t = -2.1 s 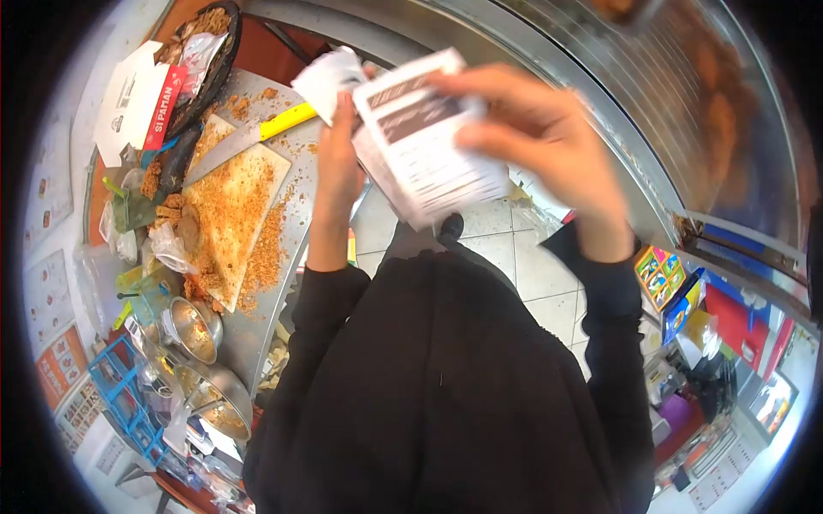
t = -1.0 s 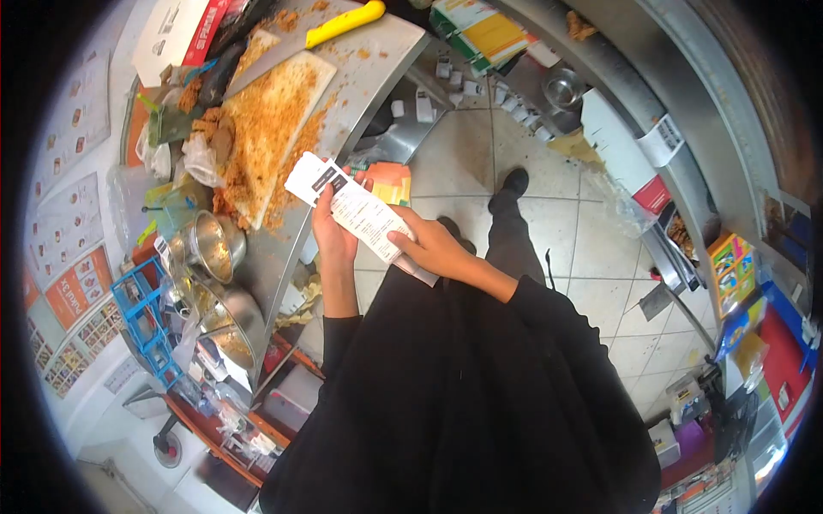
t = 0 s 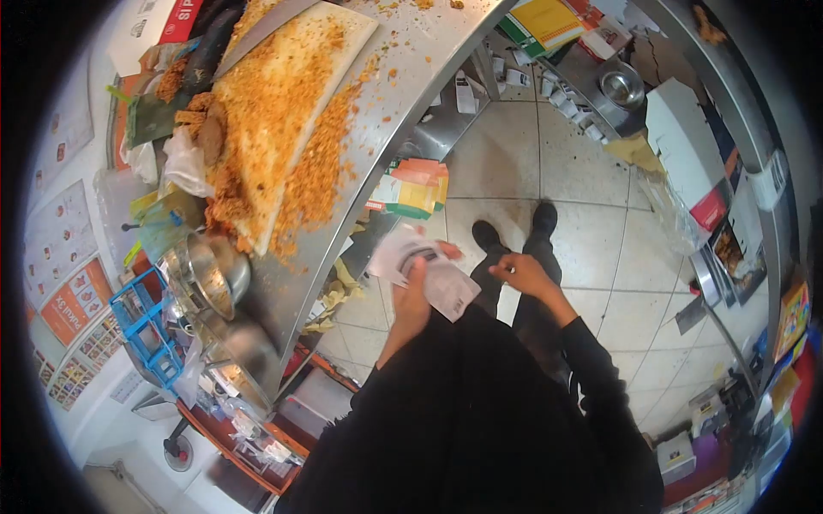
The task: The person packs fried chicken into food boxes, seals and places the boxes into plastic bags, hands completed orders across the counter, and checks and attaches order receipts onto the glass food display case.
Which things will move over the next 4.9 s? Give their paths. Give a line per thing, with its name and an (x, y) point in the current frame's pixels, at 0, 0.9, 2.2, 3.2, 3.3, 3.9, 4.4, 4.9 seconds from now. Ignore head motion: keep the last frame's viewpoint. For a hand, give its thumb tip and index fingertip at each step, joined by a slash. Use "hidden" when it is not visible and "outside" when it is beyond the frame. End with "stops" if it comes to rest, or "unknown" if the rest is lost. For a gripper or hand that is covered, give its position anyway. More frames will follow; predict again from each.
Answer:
stack of paper receipts: (422, 270) (499, 186) (475, 176) hidden hidden hidden hidden hidden
printed paper receipt: (465, 94) (465, 94) (455, 123) (686, 90) hidden hidden hidden hidden
left hand: (419, 257)/(421, 230) (506, 180)/(505, 180) (473, 166)/(472, 159) unknown
right hand: (492, 270)/(501, 271) (430, 99)/(428, 90) (455, 127)/(452, 106) (726, 218)/(723, 179) unknown

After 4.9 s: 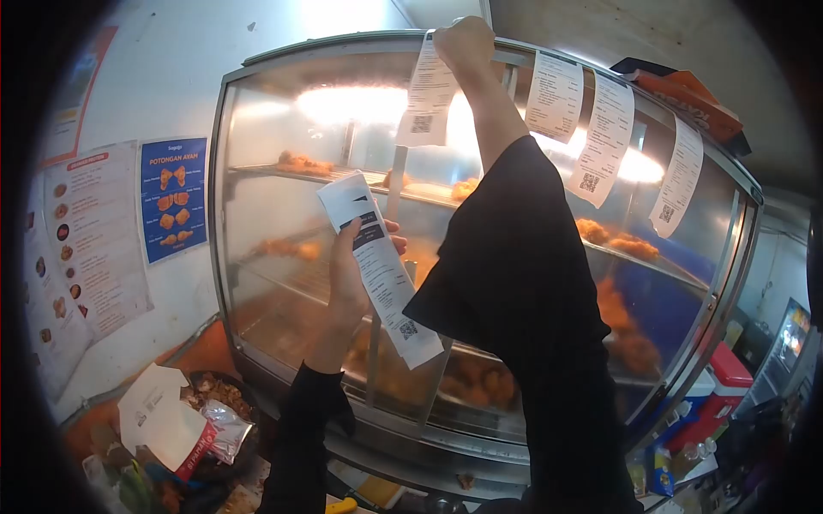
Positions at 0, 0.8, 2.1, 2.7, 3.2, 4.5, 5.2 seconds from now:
stack of paper receipts: (381, 270) (371, 290) (329, 168) (314, 203) (335, 206) (282, 187) (254, 204)
printed paper receipt: (431, 90) (437, 107) (475, 87) stops
printed paper receipt: hidden hidden (365, 187) (415, 91) (379, 97) (436, 84) (436, 84)
printed paper receipt: hidden hidden hidden hidden hidden (305, 112) (364, 91)
left hand: (351, 219)/(380, 213) (356, 238)/(373, 224) (327, 113)/(336, 115) (300, 135)/(303, 137) (324, 138)/(326, 140) (254, 121)/(261, 124) (245, 149)/(250, 152)
right hand: (448, 29)/(454, 28) (464, 49)/(465, 31) (370, 111)/(359, 100) (415, 35)/(418, 37) (400, 38)/(414, 34) (313, 50)/(305, 47) (354, 37)/(359, 35)

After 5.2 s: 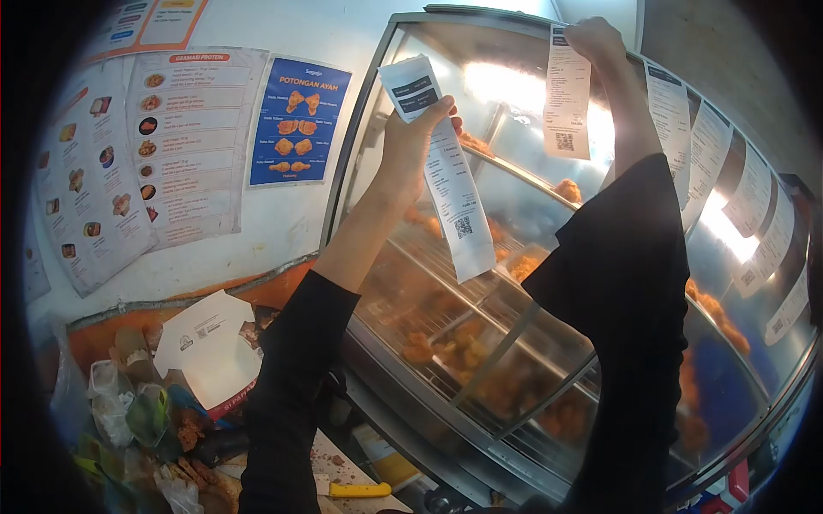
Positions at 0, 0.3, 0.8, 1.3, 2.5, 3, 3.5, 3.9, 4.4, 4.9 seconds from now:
stack of paper receipts: (442, 170) (461, 174) (454, 138) (385, 152) (373, 123) (358, 130) (296, 167) (313, 170) (306, 146) (265, 188)
printed paper receipt: (567, 91) (545, 88) (568, 79) stops
printed paper receipt: hidden hidden (481, 131) (476, 63) (504, 64) stops
printed paper receipt: hidden hidden hidden hidden (394, 145) (428, 108) (464, 80) (472, 69) (413, 53) (413, 53)
printed paper receipt: hidden hidden hidden hidden hidden hidden hidden (309, 151) (319, 129) (430, 46)
left hand: (454, 102)/(451, 108) (468, 104)/(469, 105) (490, 80)/(481, 73) (370, 77)/(368, 79) (396, 72)/(394, 70) (331, 62)/(344, 69) (276, 112)/(288, 116) (308, 123)/(307, 118) (317, 98)/(315, 92) (251, 143)/(262, 141)
right hand: (572, 32)/(572, 31) (573, 31)/(572, 24) (531, 32)/(544, 8) (497, 5)/(498, 11) (457, 26)/(461, 11) (396, 28)/(385, 17) (464, 11)/(475, 12) (498, 7)/(502, 6) (317, 72)/(316, 59) (429, 8)/(437, 9)

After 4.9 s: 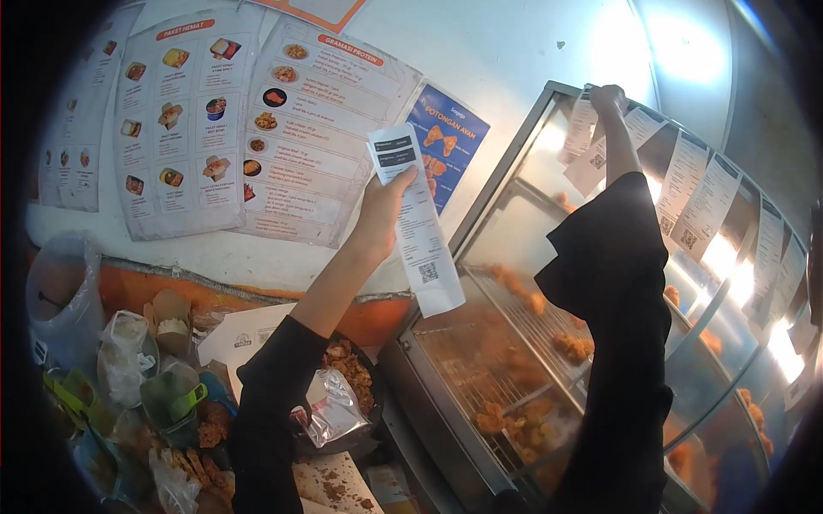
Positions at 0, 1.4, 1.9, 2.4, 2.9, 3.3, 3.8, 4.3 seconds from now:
stack of paper receipts: (417, 221) (442, 229) (484, 392) outside outside outside hidden hidden
left hand: (417, 167)/(426, 169) (459, 190)/(455, 180) (506, 399)/(504, 356) outside outside outside unknown
right hand: (588, 87)/(592, 89) (568, 96)/(562, 85) (505, 375)/(525, 305) outside outside outside unknown

